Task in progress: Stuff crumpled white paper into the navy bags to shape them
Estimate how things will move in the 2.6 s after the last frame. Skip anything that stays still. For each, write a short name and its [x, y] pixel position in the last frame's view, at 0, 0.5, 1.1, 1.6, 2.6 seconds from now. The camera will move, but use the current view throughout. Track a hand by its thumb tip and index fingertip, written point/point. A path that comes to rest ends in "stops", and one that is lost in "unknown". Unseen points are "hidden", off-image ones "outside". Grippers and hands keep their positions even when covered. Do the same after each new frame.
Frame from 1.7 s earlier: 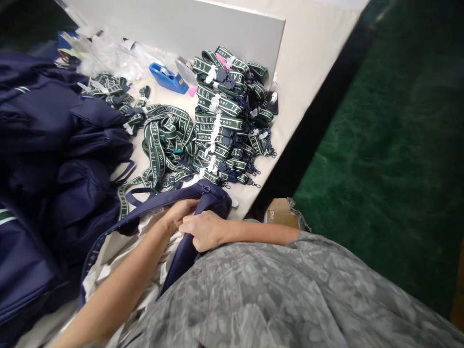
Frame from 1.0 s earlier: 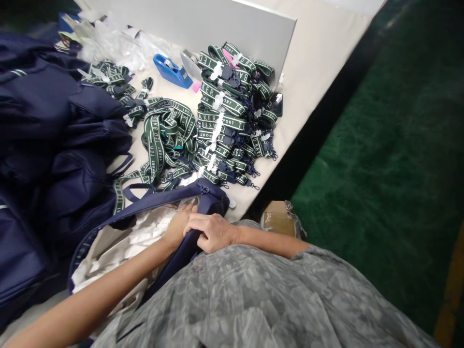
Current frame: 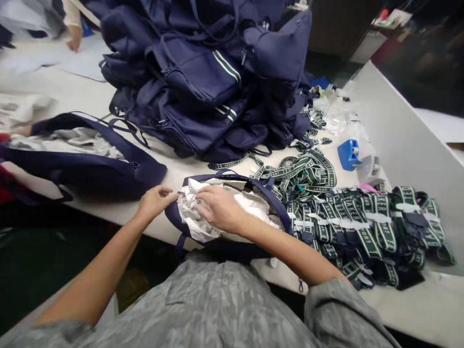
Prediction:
navy zippered bag: [228, 217] [224, 218] [208, 214] [206, 214] [193, 210]
crumpled white paper: [226, 213] [226, 217] [210, 210] [208, 207] [203, 195]
left hand: [179, 194]/[171, 192] [179, 202]/[172, 205] [163, 195]/[173, 192] [166, 207]/[176, 204] [169, 197]/[171, 196]
right hand: [195, 206]/[196, 202] [185, 209]/[190, 199] [177, 189]/[184, 182] [183, 217]/[181, 200] [165, 202]/[166, 203]

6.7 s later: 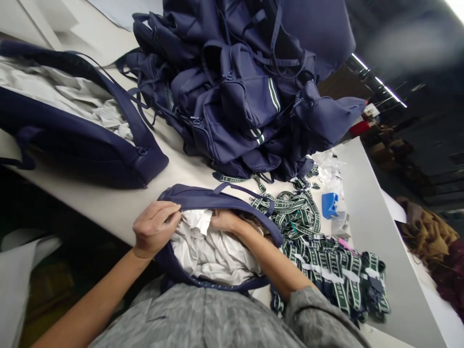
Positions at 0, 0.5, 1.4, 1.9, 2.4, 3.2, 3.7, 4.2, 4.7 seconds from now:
navy zippered bag: [218, 239] [212, 236] [220, 237] [212, 234] [216, 230] [235, 257] [228, 249] [238, 255] [242, 250]
crumpled white paper: [214, 251] [217, 248] [223, 241] [223, 229] [218, 228] [240, 258] [225, 250] [237, 251] [241, 246]
left hand: [176, 210]/[181, 208] [179, 212]/[183, 212] [175, 209]/[181, 208] [168, 209]/[173, 208] [213, 207]/[213, 185] [228, 249]/[240, 247] [225, 239]/[236, 234] [261, 238]/[273, 221] [260, 241]/[264, 235]

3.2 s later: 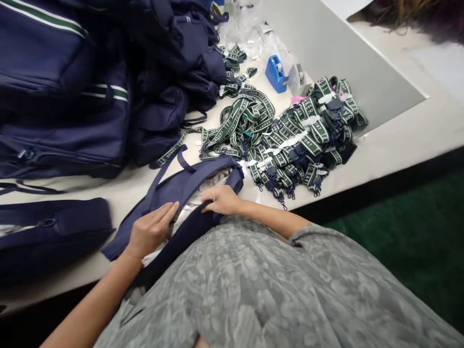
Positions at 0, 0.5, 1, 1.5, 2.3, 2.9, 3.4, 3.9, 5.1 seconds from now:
navy zippered bag: [178, 215] [166, 217] [177, 212] [179, 206] [167, 219] [153, 232] [157, 220] [176, 211] [134, 225]
crumpled white paper: [185, 211] [163, 219] [171, 211] [174, 204] [167, 221] [154, 240] [139, 224] [151, 224] [67, 250]
left hand: [163, 217]/[177, 205] [155, 214]/[166, 201] [174, 186]/[171, 163] [165, 192]/[169, 183] [194, 173]/[198, 161] [190, 189]/[203, 182] [216, 184]/[211, 180] [215, 175]/[211, 183] [144, 203]/[149, 208]
right hand: [200, 211]/[203, 208] [180, 216]/[181, 211] [227, 165]/[226, 160] [228, 166]/[233, 166] [230, 162]/[232, 168] [201, 180]/[207, 187] [210, 175]/[217, 182] [217, 186]/[213, 173] [174, 204]/[179, 191]

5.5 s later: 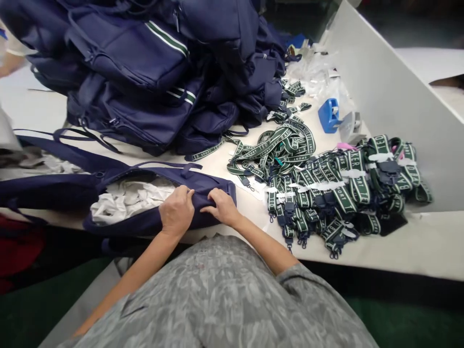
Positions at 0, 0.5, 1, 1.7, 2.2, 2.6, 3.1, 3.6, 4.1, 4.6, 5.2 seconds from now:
navy zippered bag: [161, 200] [165, 204] [167, 204] [192, 206] [185, 210] [185, 206] [194, 201] [190, 201] [186, 196] [181, 195] [181, 192]
crumpled white paper: [132, 201] [111, 201] [110, 204] [176, 210] [168, 215] [172, 209] [195, 211] [191, 209] [193, 206] [191, 202] [183, 203]
left hand: [192, 190]/[190, 195] [164, 188]/[165, 192] [165, 193]/[166, 195] [189, 177]/[186, 170] [164, 185]/[179, 178] [170, 196]/[182, 185] [189, 197]/[203, 183] [183, 194]/[199, 183] [181, 193]/[197, 182] [177, 191]/[192, 181] [169, 188]/[182, 181]
right hand: [201, 207]/[209, 202] [189, 206]/[195, 207] [200, 208]/[208, 211] [250, 193]/[251, 196] [187, 227]/[193, 214] [197, 193]/[201, 189] [225, 162]/[228, 154] [224, 162]/[230, 159] [227, 160]/[226, 159] [215, 158]/[220, 160] [212, 156]/[216, 163]

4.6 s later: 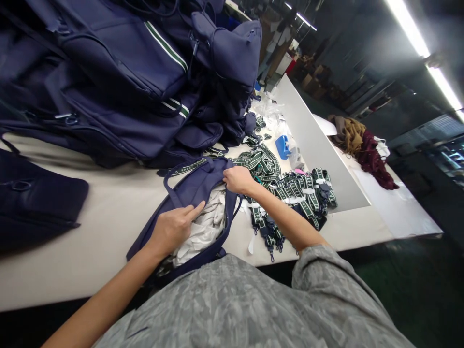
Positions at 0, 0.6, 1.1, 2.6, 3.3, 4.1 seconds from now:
navy zippered bag: [188, 220] [192, 217] [197, 210] [186, 217] [189, 216] [194, 211]
crumpled white paper: [202, 227] [196, 230] [195, 233] [184, 224] [179, 232] [173, 258]
left hand: [187, 216]/[204, 203] [182, 214]/[195, 204] [213, 209]/[220, 193] [225, 167]/[219, 165] [220, 158]/[218, 153] [212, 158]/[209, 158]
right hand: [225, 179]/[227, 180] [221, 177]/[223, 184] [216, 173]/[218, 178] [217, 174]/[220, 176] [201, 191]/[206, 194] [183, 236]/[190, 241]

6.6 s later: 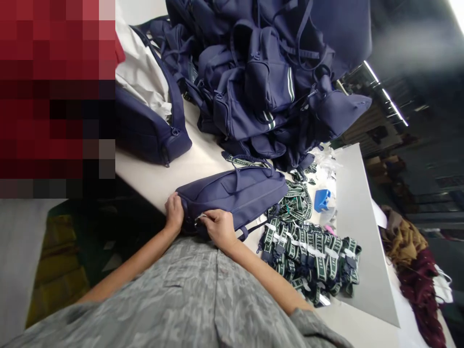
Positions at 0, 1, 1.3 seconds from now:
left hand: [177, 196]/[180, 192] [189, 211]/[193, 199] [189, 215]/[190, 202]
right hand: [203, 217]/[199, 223] [203, 216]/[209, 210] [204, 220]/[205, 210]

